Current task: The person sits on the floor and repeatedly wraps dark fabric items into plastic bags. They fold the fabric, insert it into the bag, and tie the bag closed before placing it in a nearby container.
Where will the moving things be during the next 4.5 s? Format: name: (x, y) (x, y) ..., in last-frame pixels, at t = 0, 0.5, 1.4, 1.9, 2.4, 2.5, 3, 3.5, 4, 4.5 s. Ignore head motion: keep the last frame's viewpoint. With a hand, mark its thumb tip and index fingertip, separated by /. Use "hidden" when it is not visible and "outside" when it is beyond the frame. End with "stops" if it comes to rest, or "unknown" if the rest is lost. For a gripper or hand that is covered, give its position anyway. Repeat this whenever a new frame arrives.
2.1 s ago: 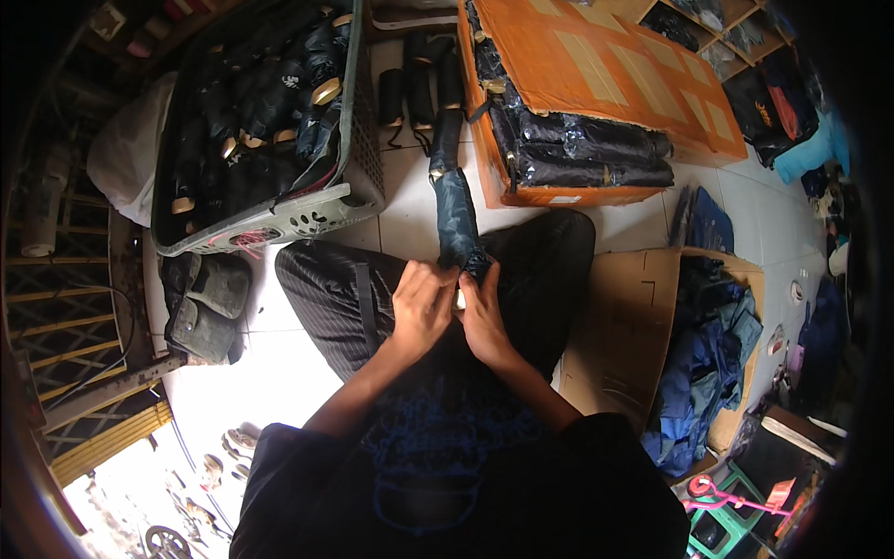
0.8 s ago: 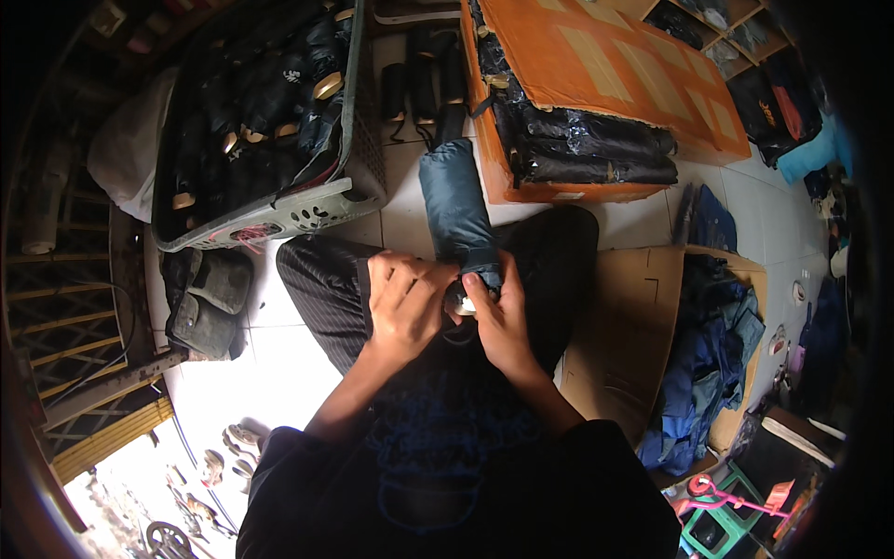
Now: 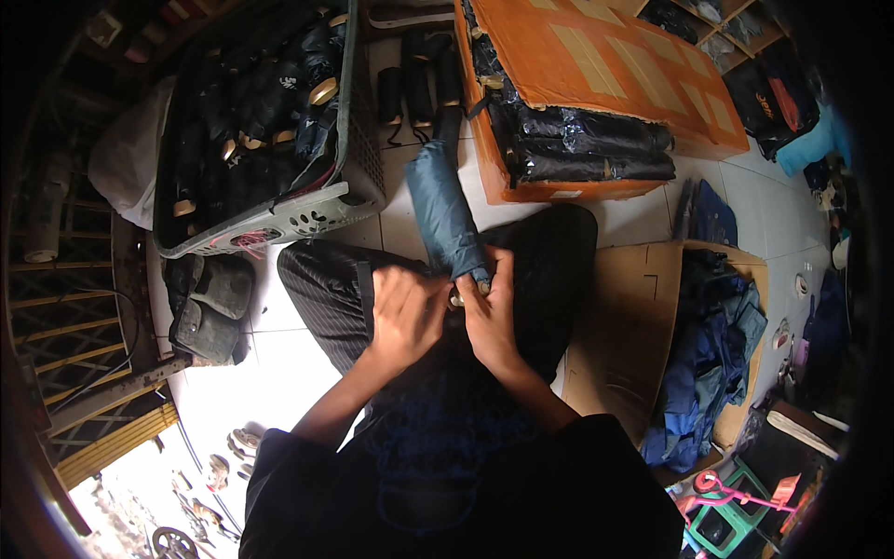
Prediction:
folded umbrella in blue-grey sleeve: (446, 217) (450, 220) (446, 231) (425, 229) (434, 214) (435, 219) (442, 222) (488, 233) (473, 219) (447, 232)
left hand: (443, 290)/(442, 286) (444, 274)/(446, 255) (449, 277)/(452, 260) (431, 241)/(428, 222) (472, 267)/(458, 265) (474, 273)/(468, 263) (463, 290)/(445, 256) (480, 316)/(483, 269) (456, 287)/(444, 269) (420, 262)/(407, 242)
right hand: (460, 271)/(473, 255) (456, 269)/(469, 259) (455, 280)/(463, 256) (460, 280)/(461, 245) (457, 292)/(447, 314) (460, 294)/(449, 316) (528, 267)/(482, 245) (498, 226)/(476, 233) (452, 246)/(458, 226) (448, 272)/(451, 240)

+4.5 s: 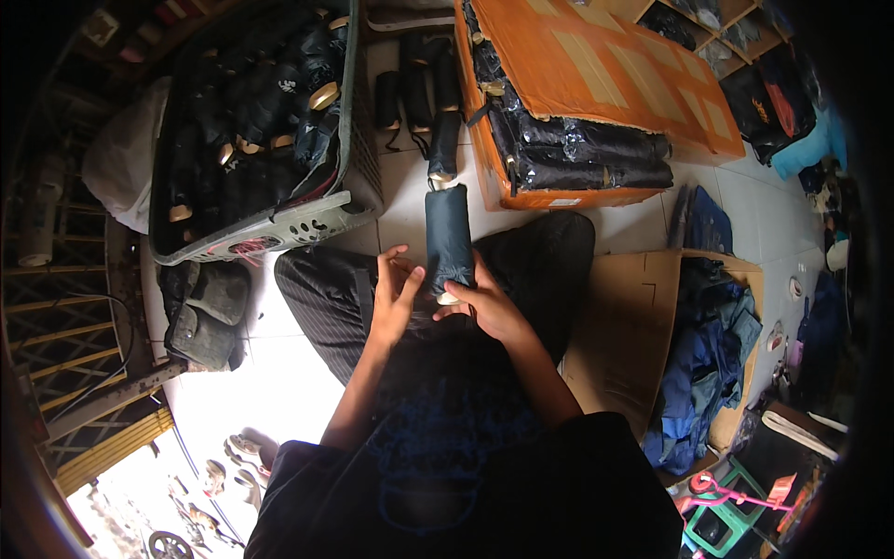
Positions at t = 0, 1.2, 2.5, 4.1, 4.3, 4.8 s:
folded umbrella in blue-grey sleeve: (448, 240) (459, 138) stops
blue-grey fabric umbrella sleeve: hidden hidden (681, 255) (402, 279) (381, 275) (342, 309)
left hand: (421, 269)/(407, 249) (411, 277)/(415, 271) (537, 295)/(546, 277) (392, 227)/(380, 222) (355, 221)/(350, 213) (313, 270)/(319, 272)
right hand: (448, 280)/(451, 248) (489, 235)/(492, 225) (686, 271)/(709, 278) (411, 237)/(424, 221) (381, 226)/(399, 223) (328, 134)/(301, 142)

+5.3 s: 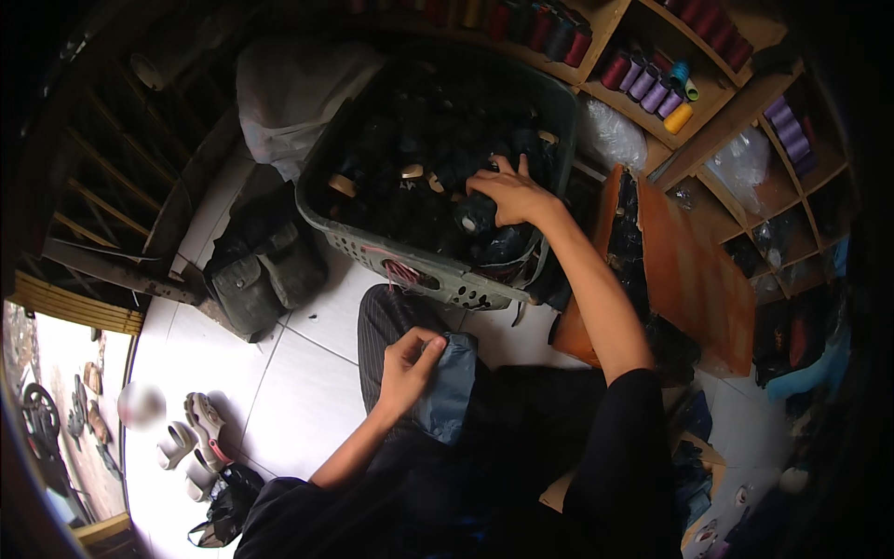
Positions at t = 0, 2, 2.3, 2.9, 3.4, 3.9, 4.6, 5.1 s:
blue-grey fabric umbrella sleeve: (447, 386) (532, 366) (512, 350) (503, 367) (505, 359) (511, 349) (505, 352) (502, 339)
dark folded umbrella: (479, 211) (546, 414) (534, 416) (522, 412) (530, 405) (538, 402) (549, 400) (526, 409)
left hand: (442, 341)/(442, 345) (517, 370)/(515, 365) (503, 364)/(499, 358) (504, 385)/(506, 377) (515, 395)/(518, 386) (527, 391)/(524, 385) (538, 393)/(536, 379) (518, 385)/(513, 374)
right hand: (502, 219)/(471, 192) (558, 419)/(529, 402) (542, 423)/(521, 408) (521, 426)/(518, 399) (515, 419)/(543, 387) (520, 408)/(559, 384) (529, 402)/(574, 381) (510, 418)/(547, 395)

